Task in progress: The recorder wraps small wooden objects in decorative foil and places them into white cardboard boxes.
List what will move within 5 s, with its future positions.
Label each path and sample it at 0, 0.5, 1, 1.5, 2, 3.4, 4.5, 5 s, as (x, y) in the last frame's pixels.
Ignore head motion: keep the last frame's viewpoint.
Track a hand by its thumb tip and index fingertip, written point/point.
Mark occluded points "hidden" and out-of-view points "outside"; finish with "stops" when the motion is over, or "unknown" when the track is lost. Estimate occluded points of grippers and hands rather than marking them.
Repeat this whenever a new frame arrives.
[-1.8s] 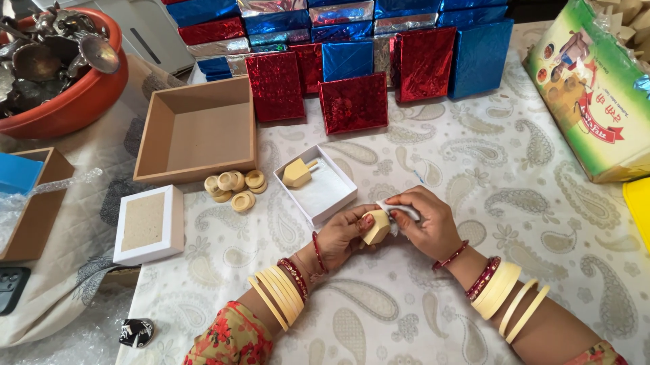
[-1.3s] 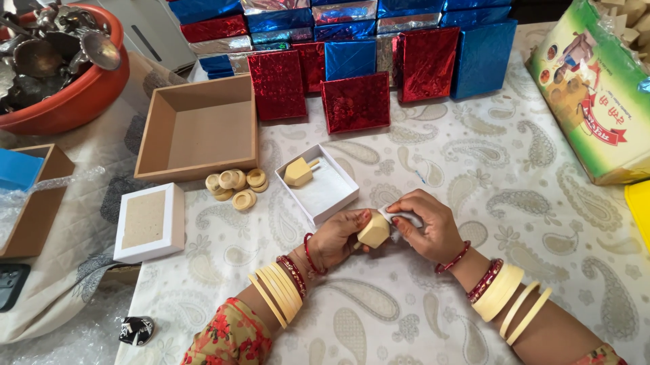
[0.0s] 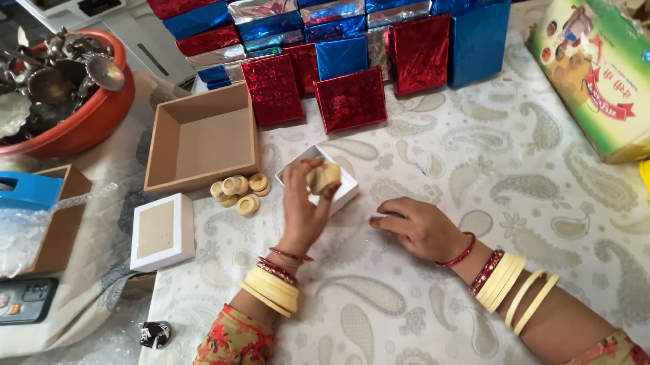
pronged wooden block: (324, 178) (340, 188) (359, 197) stops
white wiping cloth: (380, 222) (382, 220) (379, 222) (387, 210) (416, 183) (407, 188) stops
small white cardboard box: (319, 182) (319, 182) (343, 185) stops
left hand: (337, 184)/(322, 163) (351, 195)/(334, 171) (366, 212)/(359, 178) (242, 159)/(226, 154) (240, 191)/(225, 170) (249, 190)/(227, 172) (233, 182)/(218, 182) (236, 195)/(220, 177)
right hand: (391, 229)/(373, 223) (386, 232)/(377, 226) (385, 232)/(376, 226) (391, 217)/(382, 209) (410, 178)/(409, 166) (400, 184)/(397, 174) (400, 189)/(396, 177) (398, 190)/(393, 178)

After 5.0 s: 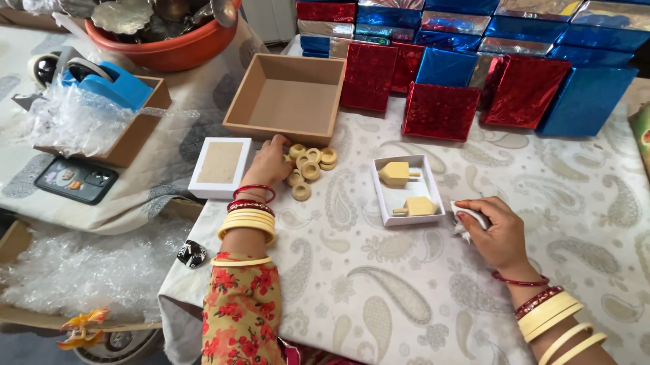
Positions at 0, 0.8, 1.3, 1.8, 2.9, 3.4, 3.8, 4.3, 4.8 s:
handful of small wooden rings: (288, 155) (294, 150) (293, 144) (405, 188) (401, 194) (410, 190) (406, 188) (404, 188) (407, 183)
left hand: (295, 164)/(287, 142) (298, 157)/(286, 141) (296, 156)/(288, 142) (401, 197)/(398, 181) (398, 173)/(397, 165) (414, 171)/(421, 162) (414, 164)/(418, 161) (416, 161)/(414, 160) (413, 174)/(415, 161)

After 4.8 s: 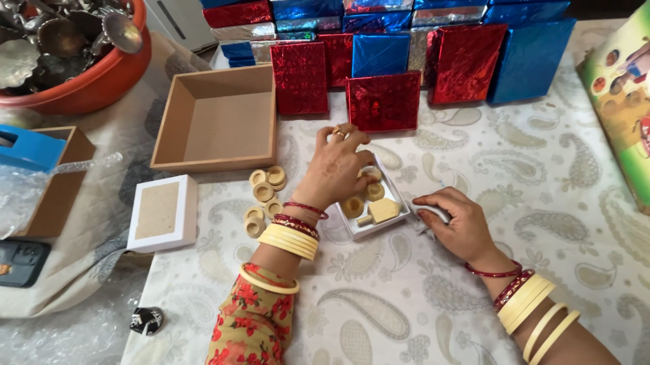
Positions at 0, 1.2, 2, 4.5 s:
white wiping cloth: (430, 215) (430, 216) (449, 200) (515, 225)
handful of small wooden rings: (367, 190) (352, 190) stops
left hand: (371, 178)/(370, 164) (358, 192)/(362, 190) (335, 137)/(321, 150) unknown
right hand: (419, 213)/(418, 200) (420, 214)/(417, 201) (442, 195)/(438, 185) unknown

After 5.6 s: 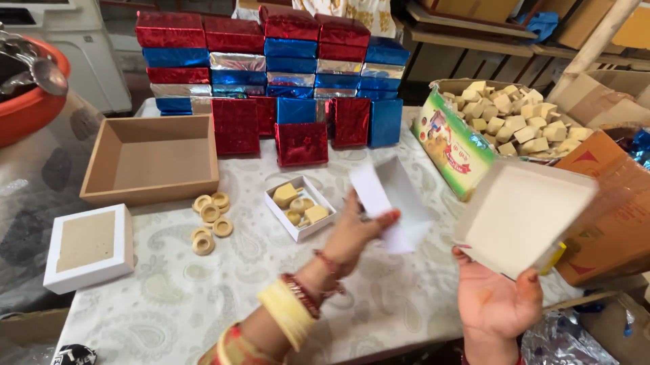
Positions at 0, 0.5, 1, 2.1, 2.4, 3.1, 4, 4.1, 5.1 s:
white wiping cloth: hidden hidden (366, 174) (308, 207) (314, 199) (330, 180) (403, 168) (408, 166) (325, 177)
floral printed box lid: (523, 216) (365, 182) (272, 152) (291, 180) (330, 204) (316, 229) (311, 155) (317, 160) (331, 141)
empty white box tray: (391, 205) (436, 230) stops
left hand: (393, 215)/(375, 184) (341, 176)/(349, 165) (244, 155)/(234, 149) (261, 167)/(283, 121) (288, 166)/(339, 150) (301, 161)/(350, 159) (270, 157)/(268, 148) (274, 164)/(263, 156) (313, 186)/(312, 160)
right hand: (525, 273)/(509, 227) (418, 214)/(376, 185) (357, 179)/(362, 167) (325, 213)/(316, 206) (323, 205)/(315, 201) (312, 212)/(313, 210) (405, 167)/(413, 157) (410, 164)/(423, 157) (333, 188)/(334, 173)

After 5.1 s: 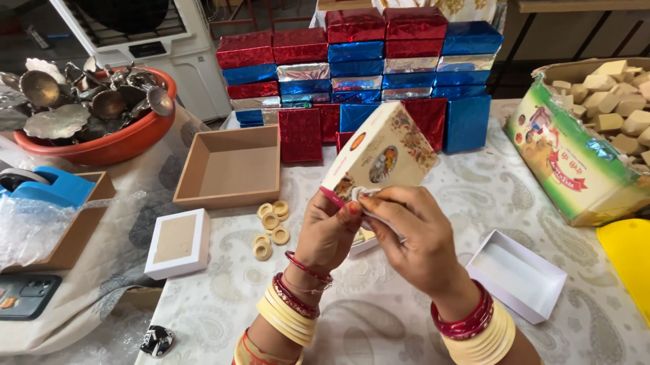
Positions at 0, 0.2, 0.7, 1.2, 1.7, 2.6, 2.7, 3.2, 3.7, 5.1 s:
white wiping cloth: (366, 201) (451, 166) (421, 169) (425, 199) (407, 225) (471, 225) (513, 205) (404, 172) (367, 198) (413, 182)
floral printed box lid: (381, 157) (406, 190) (374, 163) (383, 163) (375, 173) (371, 200) (403, 201) (362, 191) (359, 170) (329, 164)
left hand: (358, 206)/(360, 177) (388, 224)/(392, 206) (343, 197)/(347, 168) (376, 216)/(376, 197) (380, 236)/(393, 207) (398, 263)/(386, 224) (396, 277)/(389, 235) (379, 240)/(395, 223) (336, 214)/(351, 187) (280, 166)/(294, 150)
right hand: (376, 213)/(375, 197) (437, 164)/(443, 149) (411, 179)/(413, 162) (421, 207)/(421, 193) (413, 226)/(407, 210) (432, 226)/(428, 206) (474, 205)/(466, 186) (407, 224)/(398, 184) (370, 224)/(358, 214) (425, 185)/(406, 178)

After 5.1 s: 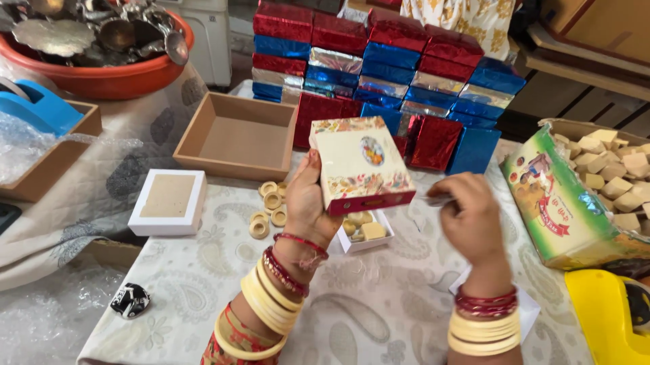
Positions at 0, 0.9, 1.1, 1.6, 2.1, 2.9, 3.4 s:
white wiping cloth: (439, 199) (410, 265) (410, 265) (410, 265) hidden hidden (443, 273)
small white cardboard box: (364, 229) (364, 229) (364, 229) (364, 229) (364, 229) (361, 224) (379, 240)
floral printed box lid: (361, 162) (372, 214) (366, 214) (359, 218) (357, 218) (360, 216) (377, 234)
left hand: (312, 152)/(328, 139) (347, 199)/(348, 195) (343, 192)/(328, 182) (332, 190)/(332, 182) (335, 198)/(340, 189) (352, 218)/(337, 198) (363, 221)/(364, 192)
right hand: (451, 203)/(435, 193) (389, 216)/(387, 192) (382, 230)/(376, 197) (372, 231)/(362, 199) (354, 225)/(355, 197) (383, 205)/(386, 215) (442, 269)/(436, 262)

